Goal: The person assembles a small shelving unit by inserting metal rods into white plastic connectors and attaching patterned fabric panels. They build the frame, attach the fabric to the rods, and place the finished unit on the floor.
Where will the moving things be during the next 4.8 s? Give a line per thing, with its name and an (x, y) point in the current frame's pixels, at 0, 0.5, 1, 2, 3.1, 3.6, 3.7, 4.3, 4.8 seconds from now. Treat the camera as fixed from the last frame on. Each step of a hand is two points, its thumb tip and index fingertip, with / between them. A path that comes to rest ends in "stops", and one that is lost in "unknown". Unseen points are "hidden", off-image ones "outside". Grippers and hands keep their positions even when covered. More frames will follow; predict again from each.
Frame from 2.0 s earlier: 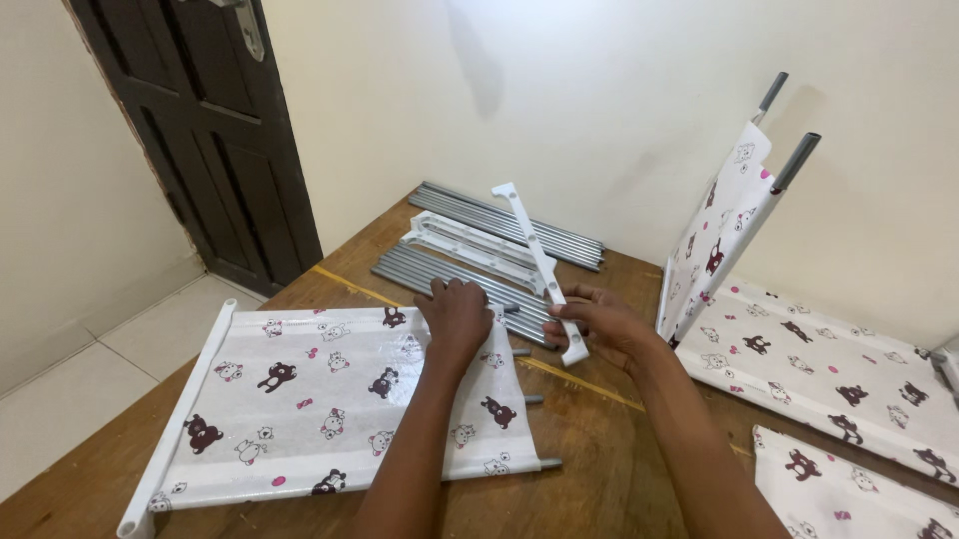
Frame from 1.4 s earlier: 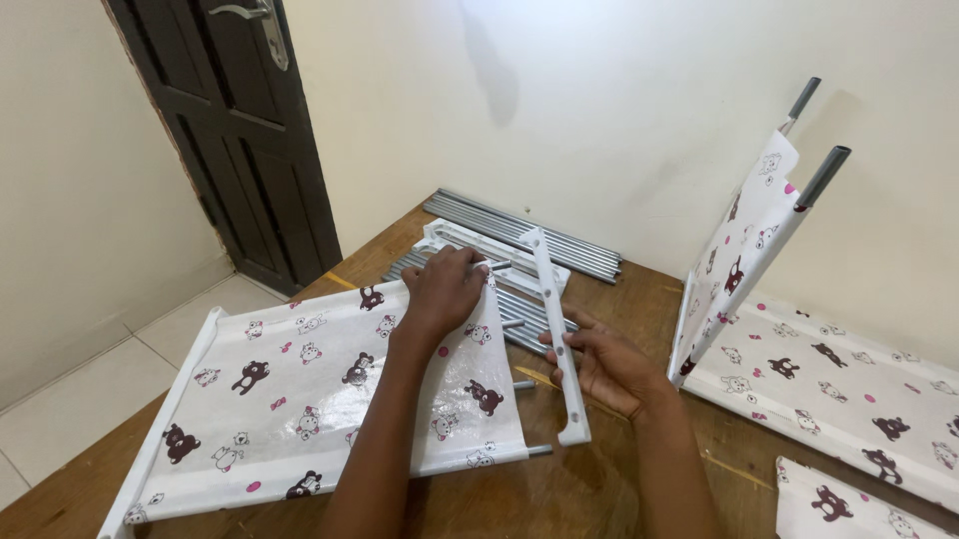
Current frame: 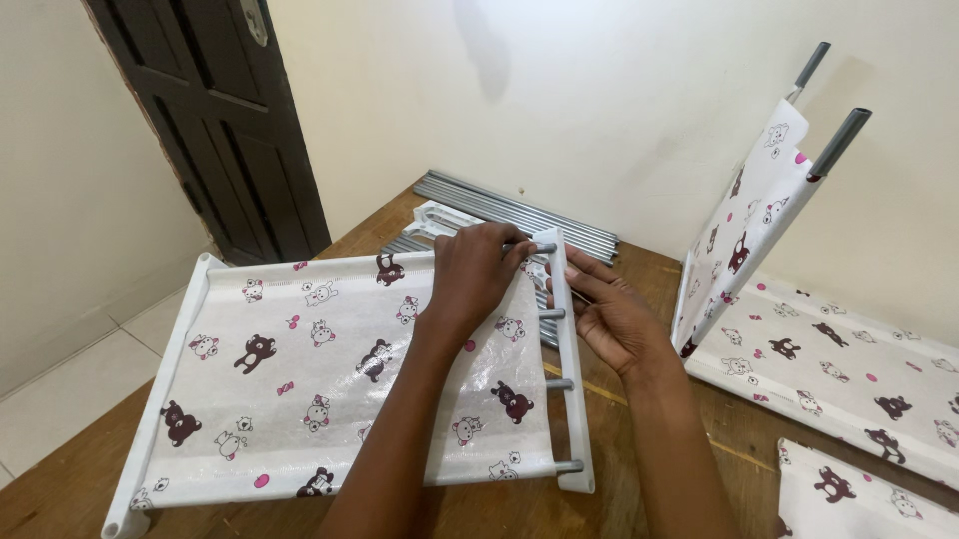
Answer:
bear-print fabric shelf with rods: (348, 374) (344, 364) (363, 368) (388, 359) (391, 361) (389, 359) (390, 361) (385, 366) (416, 354)
white plastic connector bar: (568, 356) (578, 354) (578, 353) (584, 350) (582, 351) (582, 346) (583, 346) (581, 345) (589, 348)
left hand: (533, 245)/(525, 250) (539, 241)/(531, 249) (539, 264)/(538, 238) (566, 371)/(560, 356) (576, 382)/(569, 362) (579, 446)/(572, 440) (586, 447)/(575, 440) (589, 447)/(580, 436) (333, 280)/(285, 258)
right hand: (570, 269)/(560, 250) (569, 268)/(563, 246) (570, 271)/(565, 258) (573, 276)/(568, 264) (571, 277)/(565, 266) (571, 275)/(567, 263) (571, 274)/(567, 262) (571, 274)/(565, 264) (579, 277)/(573, 267)

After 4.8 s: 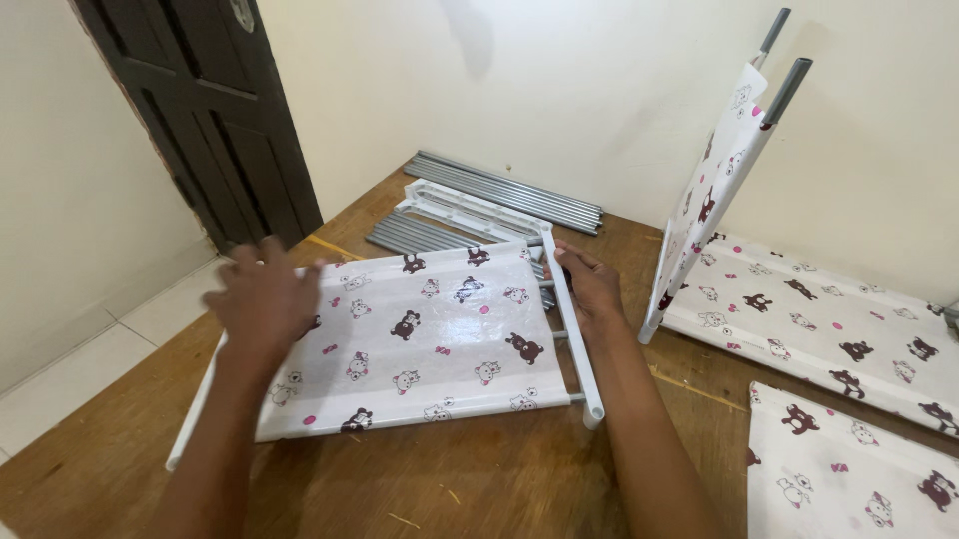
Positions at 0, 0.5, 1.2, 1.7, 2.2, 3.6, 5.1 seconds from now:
bear-print fabric shelf with rods: (405, 337) (374, 305) (331, 264) (348, 277) (387, 322) (309, 305) (390, 291)
white plastic connector bar: (571, 320) (567, 317) (514, 250) (520, 271) (556, 305) (503, 278) (591, 293)
left hand: (318, 266)/(270, 248) (211, 286)/(218, 259) (164, 259)/(176, 236) (195, 280)/(193, 244) (247, 197)/(205, 169) (515, 176)/(518, 180) (160, 177)/(215, 182)
right hand: (557, 253)/(552, 244) (566, 245)/(563, 249) (565, 227)/(530, 236) (563, 223)/(532, 233) (570, 211)/(543, 205) (532, 193)/(519, 160) (633, 172)/(578, 188)

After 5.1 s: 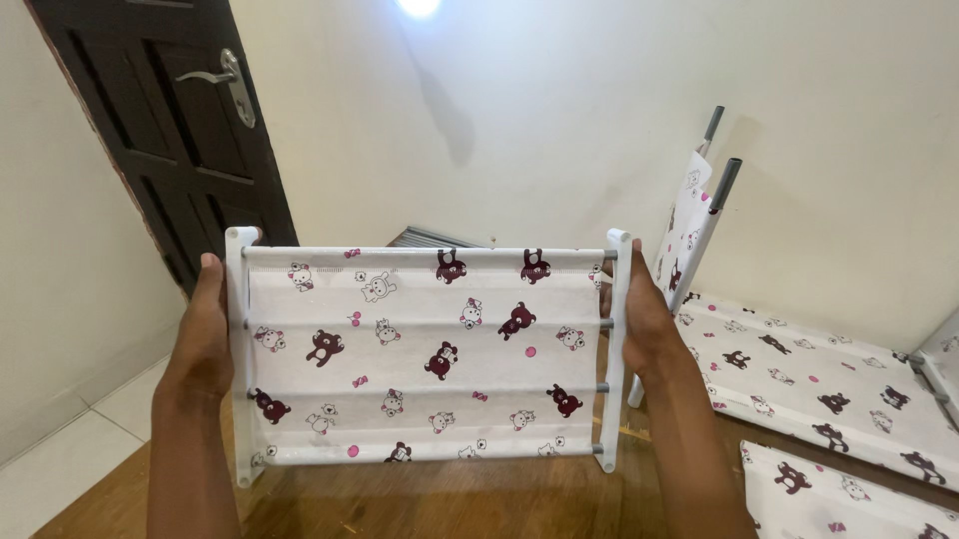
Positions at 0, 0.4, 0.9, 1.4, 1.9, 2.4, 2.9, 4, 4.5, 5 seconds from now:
bear-print fabric shelf with rods: (427, 355) (438, 352) (454, 434) (443, 427) (450, 424) (404, 454) stops
white plastic connector bar: (616, 352) (623, 350) (614, 439) (599, 438) (601, 436) (547, 440) stops
gray metal rod: hidden hidden hidden hidden hidden hidden (500, 352) (318, 239) (285, 243) (291, 246)
left hand: (209, 253)/(251, 255) (241, 255)/(275, 260) (316, 356)/(308, 343) (310, 365)/(324, 349) (321, 351)/(317, 323) (310, 343)/(310, 317) (305, 324)/(309, 310) (301, 399)/(301, 376) (306, 402)/(305, 380) (303, 407)/(309, 380)
right hand: (635, 240)/(584, 254) (651, 239)/(594, 241) (590, 343)/(583, 343) (568, 356)/(572, 347) (564, 352)/(582, 333) (524, 342)/(517, 325) (519, 332)/(524, 335) (311, 314)/(323, 303) (310, 324)/(316, 315) (315, 330)/(326, 320)

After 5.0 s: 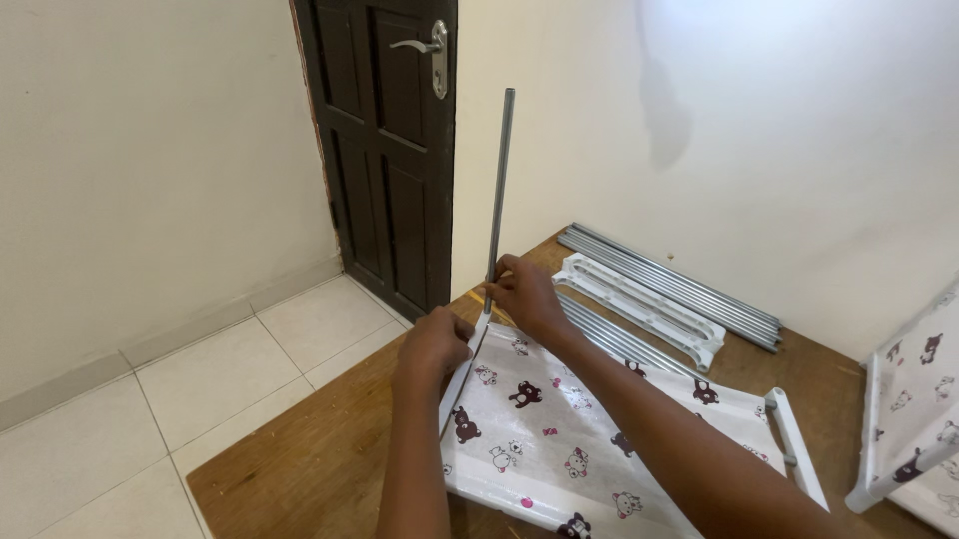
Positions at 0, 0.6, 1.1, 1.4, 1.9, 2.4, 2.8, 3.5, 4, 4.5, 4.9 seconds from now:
gray metal rod: (499, 201) (484, 179) stops
gray metal rod: hidden (630, 335) (616, 200) (516, 251) (438, 265) (409, 280) (371, 289) (308, 273) stops
gray metal rod: hidden hidden hidden hidden hidden hidden hidden (647, 331) (614, 317) (742, 206) (832, 216)
left hand: (466, 359)/(471, 335) (466, 326)/(458, 320) (419, 365)/(423, 360) (397, 459)/(392, 415) (390, 431)/(393, 415) (390, 434)/(383, 427) (376, 448)/(365, 422) (356, 415)/(312, 383) (688, 455)/(680, 399) (713, 420)/(692, 361) (695, 400)/(678, 346)
right hand: (483, 288)/(493, 280) (656, 338)/(655, 339) (631, 262)/(633, 253) (490, 333)/(486, 327) (403, 363)/(403, 356) (384, 387)/(391, 374) (358, 405)/(369, 387) (660, 320)/(658, 318) (652, 318)/(652, 320) (736, 268)/(726, 255) (742, 286)/(748, 282)

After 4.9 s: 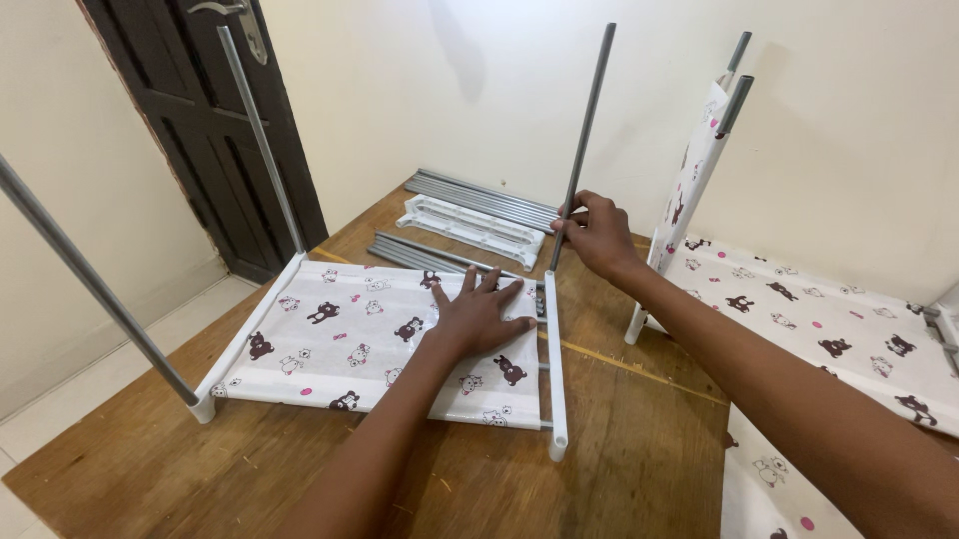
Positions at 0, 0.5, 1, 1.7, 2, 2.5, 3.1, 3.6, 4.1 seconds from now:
gray metal rod: (581, 147) (578, 146) (587, 139) (565, 147) (533, 208) stops
gray metal rod: hidden hidden hidden hidden (458, 255) (429, 184) (538, 254) (545, 304) (521, 309)
left hand: (530, 326)/(518, 283) (556, 205)/(540, 181) (580, 171)/(581, 170) (520, 247)/(523, 217) (447, 306)/(435, 280) (441, 362)/(441, 312) (508, 359)/(505, 340) (511, 395)/(501, 381) (506, 400)/(496, 387)
right hand: (553, 220)/(559, 216) (554, 221)/(559, 212) (555, 228)/(560, 213) (544, 242)/(563, 257) (498, 258)/(499, 266) (480, 246)/(485, 243) (523, 344)/(519, 340) (513, 374)/(511, 367) (508, 378)/(507, 373)

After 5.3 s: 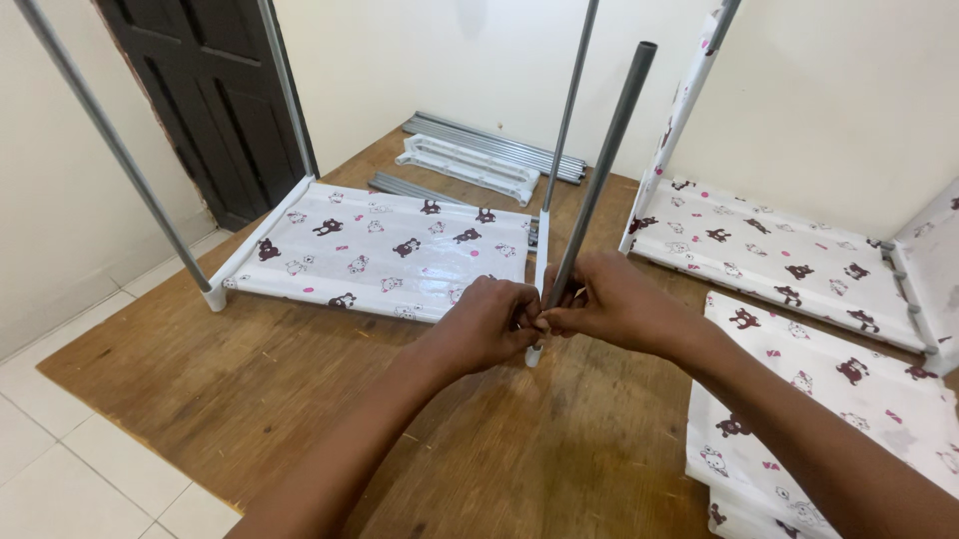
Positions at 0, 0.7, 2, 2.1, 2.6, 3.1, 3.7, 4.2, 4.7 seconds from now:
gray metal rod: (592, 192) (608, 205) (608, 205) (608, 205) (608, 205) hidden hidden hidden hidden
bear-print fabric side panel: (821, 419) (821, 419) outside outside outside outside outside outside outside
left hand: (540, 335)/(525, 325) (732, 519)/(750, 468) outside outside outside outside outside outside outside
right hand: (544, 321)/(546, 309) (816, 337)/(801, 341) (847, 32)/(889, 20) outside/(753, 8) outside outside outside outside outside

